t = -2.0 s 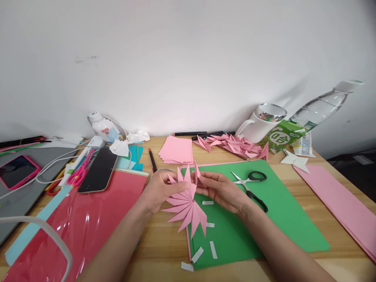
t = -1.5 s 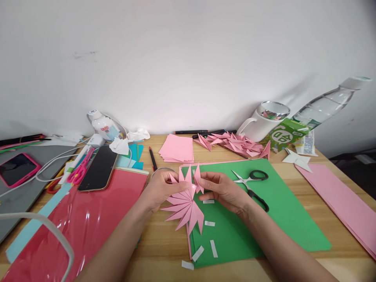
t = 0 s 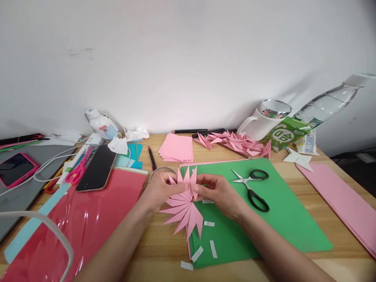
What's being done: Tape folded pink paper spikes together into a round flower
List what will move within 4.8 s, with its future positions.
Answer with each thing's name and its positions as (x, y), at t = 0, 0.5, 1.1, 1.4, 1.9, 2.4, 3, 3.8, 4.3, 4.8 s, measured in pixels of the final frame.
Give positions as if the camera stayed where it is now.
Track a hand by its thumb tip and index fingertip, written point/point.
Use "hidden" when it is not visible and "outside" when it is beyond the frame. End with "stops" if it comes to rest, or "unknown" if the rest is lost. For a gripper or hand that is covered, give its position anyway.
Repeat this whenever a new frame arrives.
pink paper spike flower: (184, 204) (185, 204) (185, 204) (185, 204) (186, 203) (188, 198) (199, 193) (203, 191) (188, 185) (192, 191)
left hand: (191, 185)/(174, 192) (193, 185)/(175, 191) (194, 186)/(175, 192) (194, 184)/(177, 192) (195, 184)/(178, 193) (193, 182)/(184, 191) (187, 202)/(201, 199) (193, 191)/(199, 192) (190, 180)/(186, 186) (188, 175)/(183, 180)
right hand: (192, 188)/(192, 188) (192, 191)/(195, 189) (191, 190)/(196, 190) (191, 193)/(196, 191) (191, 193)/(195, 190) (193, 190)/(199, 187) (215, 204)/(207, 196) (206, 189)/(200, 190) (195, 185)/(196, 185) (193, 183)/(196, 183)

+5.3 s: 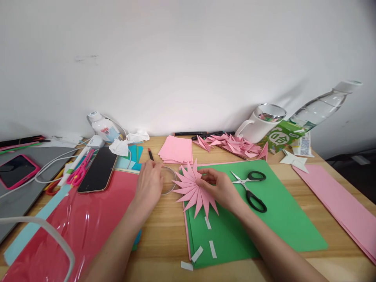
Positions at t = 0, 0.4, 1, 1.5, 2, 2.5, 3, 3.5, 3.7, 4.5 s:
pink paper spike flower: (195, 190) (195, 190) (194, 194) (194, 203) stops
thin white tape roll: (164, 180) (163, 180) (182, 162) (193, 169) (191, 170) (187, 174) (183, 175) (181, 176) (181, 176) (190, 184)
black-handled scissors: (249, 186) (249, 186) (249, 186) (249, 186) (249, 186) (249, 186) (249, 186) (245, 186) (246, 184) (211, 185)
left hand: (159, 176)/(164, 168) (150, 170)/(157, 167) (180, 168)/(174, 162) (188, 175)/(187, 170) (183, 170)/(178, 153) (189, 182)/(180, 155) (187, 179)/(183, 153) (184, 178)/(179, 149) (185, 180)/(179, 148) (194, 191)/(195, 162)
right hand: (196, 179)/(198, 176) (197, 181)/(198, 176) (194, 183)/(197, 179) (205, 171)/(203, 164) (196, 187)/(194, 187) (192, 190)/(189, 188) (249, 180)/(235, 170) (260, 194)/(243, 180) (256, 188)/(242, 178) (215, 191)/(200, 170)

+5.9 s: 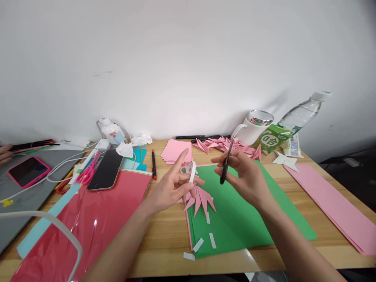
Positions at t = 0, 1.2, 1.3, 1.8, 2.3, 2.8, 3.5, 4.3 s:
thin white tape roll: (192, 173) (186, 167) (186, 167) (188, 168) (189, 170) (189, 170) (182, 161) (187, 160)
black-handled scissors: (226, 163) (196, 200) (196, 201) (210, 178) (206, 175) (208, 176) (233, 177) (236, 173)
left hand: (196, 183)/(181, 151) (190, 171)/(169, 150) (189, 171)/(168, 149) (189, 171)/(170, 150) (191, 173)/(172, 151) (193, 174)/(171, 151) (179, 160)/(164, 147) (189, 173)/(170, 150)
right hand: (215, 170)/(219, 162) (202, 202)/(187, 198) (204, 201)/(189, 194) (219, 182)/(206, 168) (219, 179)/(203, 168) (221, 180)/(203, 170) (241, 182)/(230, 171) (202, 179)/(195, 181)

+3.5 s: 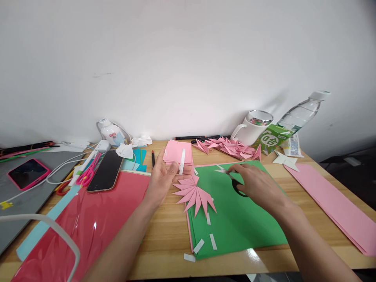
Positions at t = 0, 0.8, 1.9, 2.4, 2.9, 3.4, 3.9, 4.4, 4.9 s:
pink paper spike flower: (195, 193) (195, 193) (192, 198) (193, 197) (191, 192) (189, 200) (189, 201) (190, 201) (189, 198)
thin white tape roll: (182, 162) (188, 161) (160, 168) stops
small white tape strip: hidden (194, 176) (200, 158) (202, 155) (206, 157) (197, 186) (197, 188) (197, 183) (196, 181)
left hand: (179, 161)/(164, 148) (190, 174)/(170, 150) (187, 180)/(167, 152) (191, 178)/(166, 155) (192, 177)/(174, 160) (195, 184)/(177, 162) (195, 186)/(178, 163) (194, 186)/(177, 162) (194, 184)/(176, 160)
right hand: (242, 183)/(230, 172) (203, 179)/(195, 181) (193, 183)/(198, 162) (197, 180)/(201, 157) (203, 166)/(204, 164) (198, 182)/(202, 185) (199, 183)/(202, 185) (196, 188)/(201, 183) (194, 185)/(198, 176)

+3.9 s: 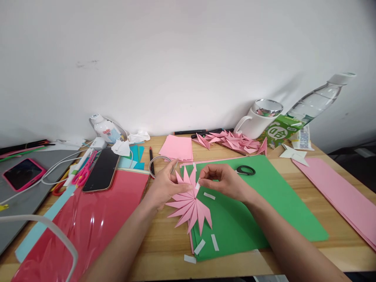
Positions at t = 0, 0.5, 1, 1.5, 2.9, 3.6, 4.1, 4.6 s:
pink paper spike flower: (189, 201) (189, 200) (189, 197) (190, 195) (192, 191) (193, 193) (191, 196) (190, 200)
left hand: (195, 186)/(177, 160) (194, 185)/(176, 159) (193, 184)/(175, 157) (193, 181)/(174, 155) (194, 180)/(169, 149) (194, 179)/(174, 152) (194, 183)/(177, 157) unknown
right hand: (199, 182)/(202, 184) (195, 189)/(201, 182) (193, 185)/(198, 175) (193, 182)/(195, 179) (196, 179)/(200, 188) (198, 178)/(201, 186) (196, 183)/(200, 187) (195, 188)/(199, 188)

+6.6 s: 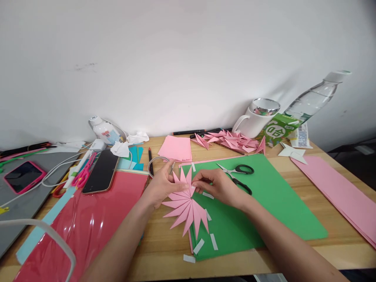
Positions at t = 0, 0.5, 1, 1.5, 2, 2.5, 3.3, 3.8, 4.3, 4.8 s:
pink paper spike flower: (186, 201) (186, 202) (186, 202) (187, 201) (187, 192) (189, 195) (189, 196) (188, 196) stops
folded pink paper spike: (202, 142) (202, 142) (202, 142) (202, 142) (202, 142) (202, 142) (204, 146) (201, 145) (198, 162) (195, 170)
small white tape strip: (192, 189) (191, 189) (192, 189) (194, 184) (195, 176) (220, 187) (220, 187) (220, 187) (220, 187) hidden
left hand: (192, 186)/(175, 160) (192, 186)/(175, 161) (191, 186)/(177, 161) (191, 185)/(175, 161) (186, 175)/(168, 158) (187, 177)/(170, 159) (188, 179)/(169, 160) (188, 179)/(169, 160) (185, 176)/(169, 157) (187, 176)/(169, 157)
right hand: (191, 184)/(196, 189) (191, 189)/(195, 190) (193, 183)/(197, 190) (196, 180)/(200, 187) (199, 173)/(202, 179) (208, 162)/(205, 162) (206, 151)/(206, 150) (204, 148)/(204, 147) (199, 165)/(198, 164) (194, 175)/(194, 174)

